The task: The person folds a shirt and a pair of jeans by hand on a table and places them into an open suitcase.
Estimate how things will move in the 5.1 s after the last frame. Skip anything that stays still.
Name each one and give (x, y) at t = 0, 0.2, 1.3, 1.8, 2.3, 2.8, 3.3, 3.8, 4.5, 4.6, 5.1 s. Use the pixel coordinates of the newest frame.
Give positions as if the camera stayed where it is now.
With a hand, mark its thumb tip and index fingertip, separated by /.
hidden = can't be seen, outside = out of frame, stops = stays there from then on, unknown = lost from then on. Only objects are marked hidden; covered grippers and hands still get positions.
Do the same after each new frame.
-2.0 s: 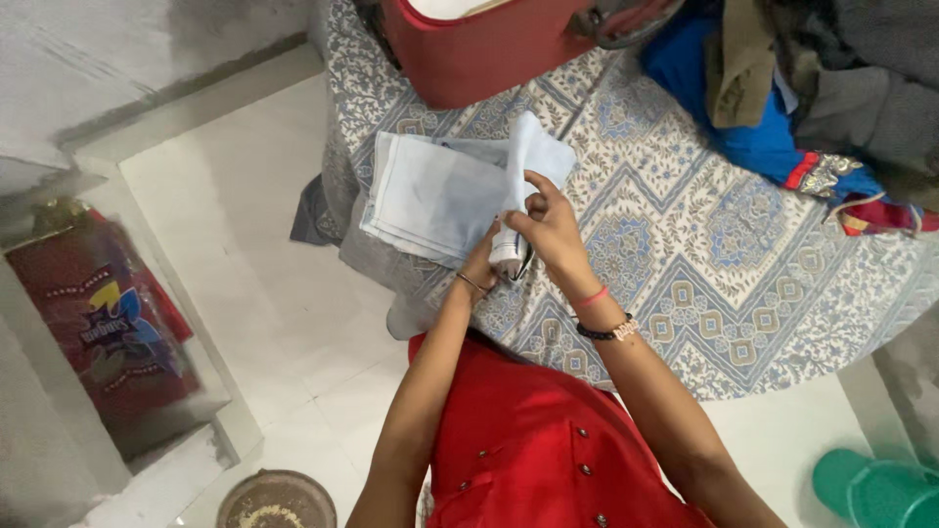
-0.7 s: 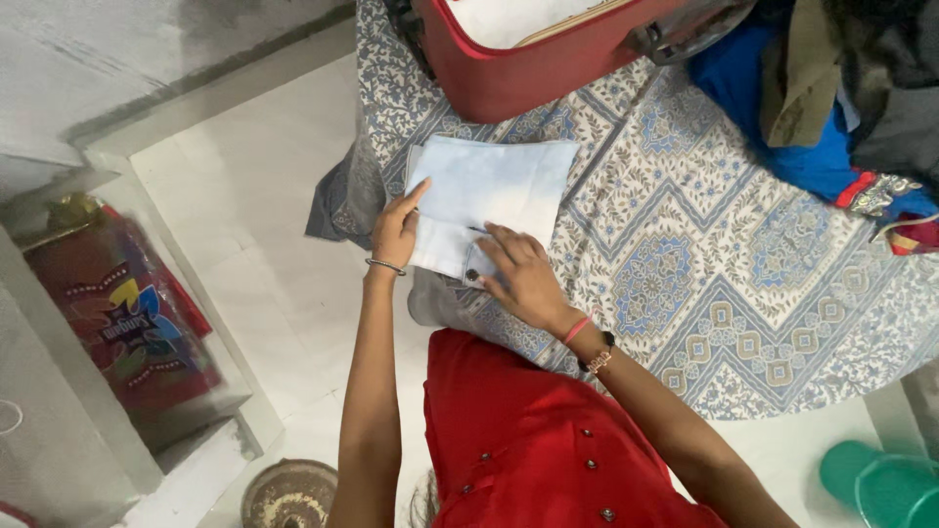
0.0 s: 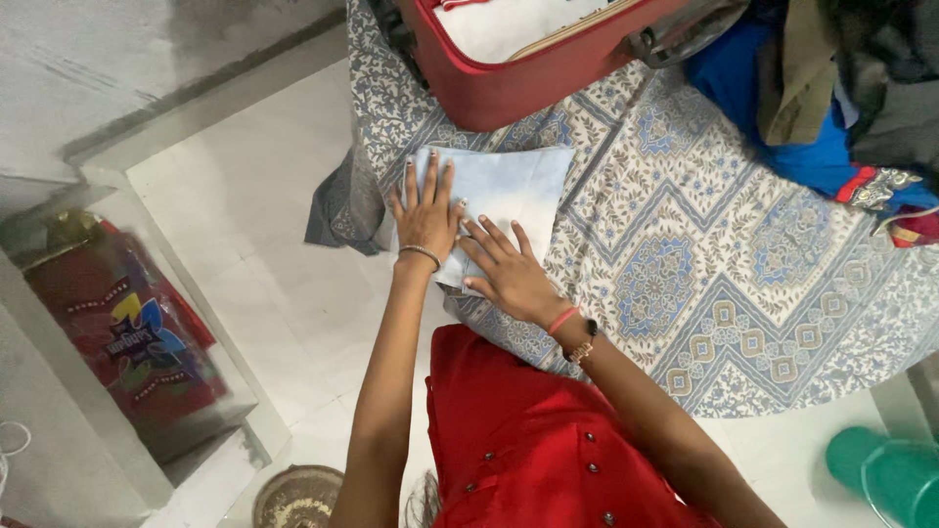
light blue folded jeans: (491, 205) (490, 208) (521, 219) (648, 197) (629, 252) (631, 242) (622, 241) (627, 243) (626, 245) (625, 245) (618, 248)
left hand: (461, 205)/(447, 163) (462, 197)/(436, 153) (462, 222)/(443, 215) (564, 207)/(562, 180) (546, 249)/(565, 233) (591, 246)/(590, 228) (620, 244)/(623, 240) (618, 266)/(634, 234) (620, 278)/(636, 228) (619, 281)/(634, 229) (571, 254)/(532, 214)
right hand: (465, 283)/(460, 241) (471, 295)/(460, 256) (584, 256)/(578, 236) (722, 229)/(715, 218) (699, 291)/(695, 280) (635, 270)/(667, 232) (632, 280)/(639, 247) (638, 288)/(653, 254) (624, 297)/(643, 258) (625, 299)/(643, 260) (635, 287)/(639, 273)

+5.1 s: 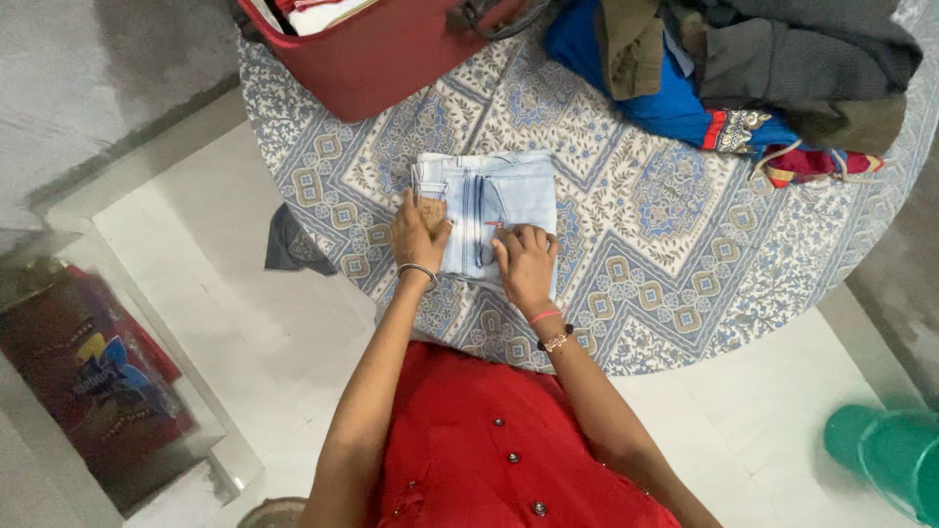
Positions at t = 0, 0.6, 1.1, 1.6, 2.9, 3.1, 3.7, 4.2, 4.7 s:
light blue folded jeans: (484, 213) (483, 221) (480, 222) outside (362, 8) (361, 16) outside outside outside
left hand: (450, 225)/(405, 190) (444, 224)/(409, 210) (441, 217)/(408, 204) outside (337, 52)/outside (322, 80)/outside (401, 29)/outside (550, 76)/outside (672, 113)/(712, 39)
right hand: (494, 245)/(500, 232) (498, 223)/(569, 195) (495, 217)/(540, 210) outside (412, 30)/outside (427, 44)/outside outside (538, 64)/(554, 5) (679, 109)/(704, 53)

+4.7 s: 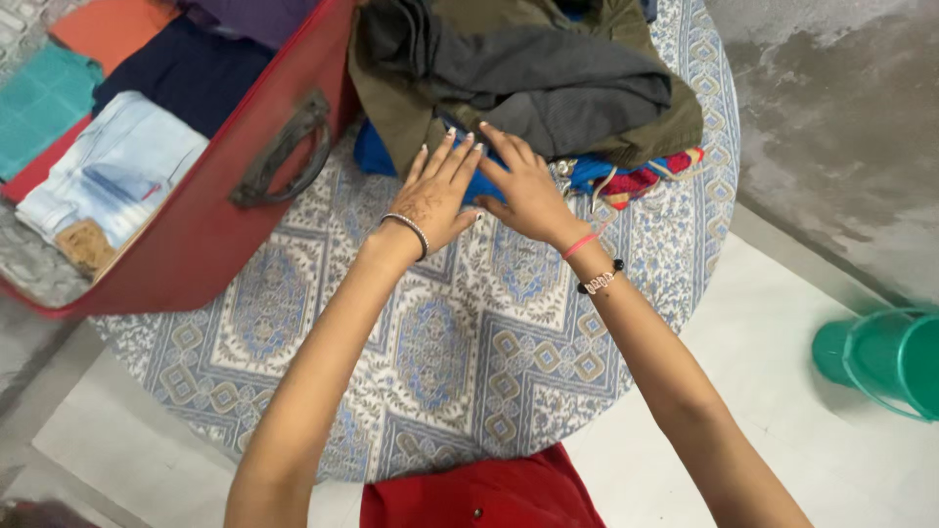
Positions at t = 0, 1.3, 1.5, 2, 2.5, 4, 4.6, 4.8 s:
dark grey pants: (543, 81) (494, 144) (483, 205) (483, 326) (442, 324) (446, 309) (437, 319) (383, 337)
left hand: (474, 216)/(473, 144) (420, 118)/(405, 138) (393, 187)/(404, 204) (363, 326)/(368, 322) (323, 360)/(307, 348) (313, 384)/(308, 374) (293, 395)/(259, 374) (222, 426)/(215, 397)
right hand: (482, 205)/(475, 156) (578, 130)/(582, 122) (544, 200)/(545, 194) (552, 312)/(556, 302) (477, 341)/(464, 299) (339, 350)/(345, 314) (316, 320)/(317, 310) (238, 347)/(236, 331)

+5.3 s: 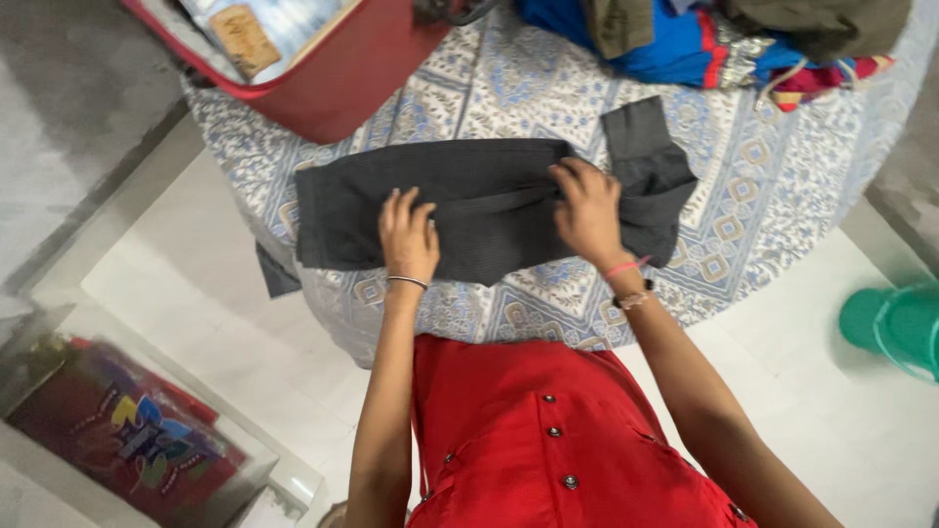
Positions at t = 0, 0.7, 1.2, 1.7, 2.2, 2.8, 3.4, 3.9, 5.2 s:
dark grey pants: (491, 205) (518, 203) (558, 213) (545, 207) (577, 204) (586, 203) (594, 199) (602, 197) (563, 201)
left hand: (428, 223)/(426, 204) (618, 242)/(653, 201) (690, 168)/(665, 173) (688, 180)/(677, 161) (682, 163)/(683, 153) (707, 161)/(705, 154) (700, 172)/(691, 150) (556, 170)/(552, 155) (353, 185)/(339, 173)
right hand: (564, 208)/(555, 169) (691, 224)/(691, 203) (744, 202)/(736, 194) (748, 239)/(769, 225) (850, 177)/(856, 177) (836, 187)/(842, 193) (858, 180)/(869, 188) (719, 171)/(741, 139) (553, 150)/(555, 146)

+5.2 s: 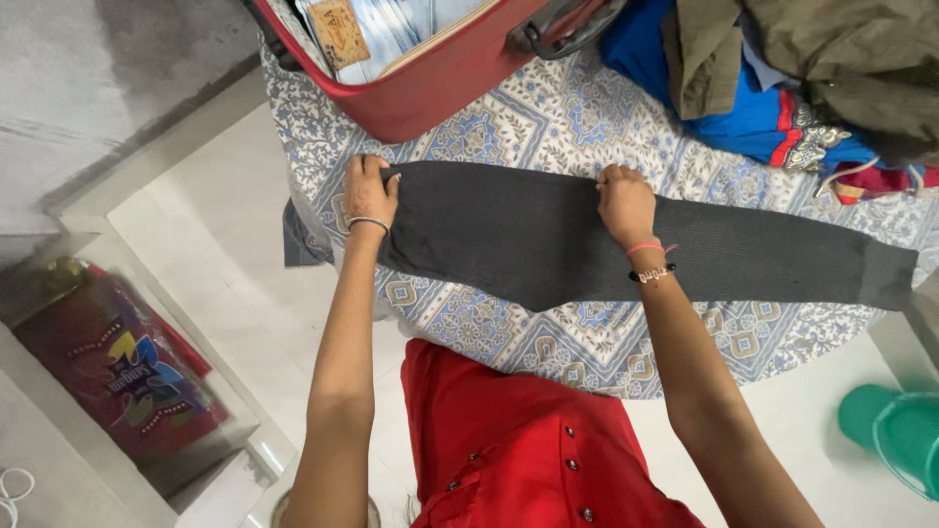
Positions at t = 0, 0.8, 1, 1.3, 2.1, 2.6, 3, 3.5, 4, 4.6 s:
dark grey pants: (602, 239) (594, 237) (594, 240) (590, 226) (593, 247) (599, 240) (598, 230) (609, 246) (613, 244) (633, 234)
left hand: (395, 179)/(384, 165) (398, 193)/(371, 182) (387, 184)/(368, 166) (379, 222)/(344, 196) (366, 231)/(337, 217) (526, 318)/(533, 294) (509, 292)/(517, 287) (529, 320)/(518, 302) (512, 329)/(513, 310) (635, 185)/(648, 162)
right hand: (601, 185)/(604, 182) (585, 167)/(593, 168) (567, 176)/(575, 162) (515, 305)/(526, 301) (528, 336)/(522, 318) (599, 311)/(588, 307) (672, 286)/(661, 280) (681, 313)/(683, 295) (707, 313)/(705, 296) (742, 235)/(747, 214)

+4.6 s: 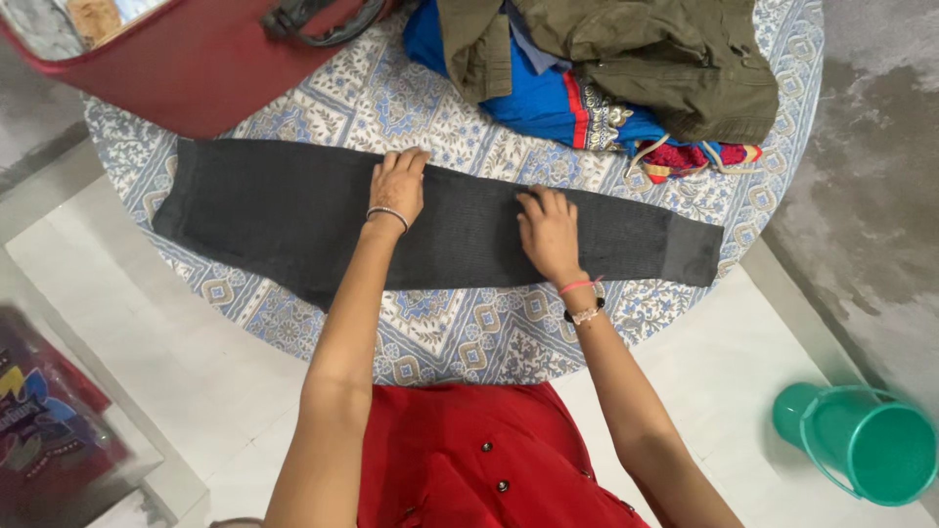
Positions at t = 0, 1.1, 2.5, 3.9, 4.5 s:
dark grey pants: (418, 224) (415, 223) (416, 233) (429, 219) (398, 219)
left hand: (421, 176)/(429, 153) (518, 201)/(524, 177) (547, 243)/(552, 204) (456, 254)/(427, 211) (272, 265)/(227, 242)
right hand: (521, 218)/(520, 197) (617, 198)/(618, 191) (687, 232)/(705, 232) (508, 251)/(523, 214) (367, 265)/(372, 225)

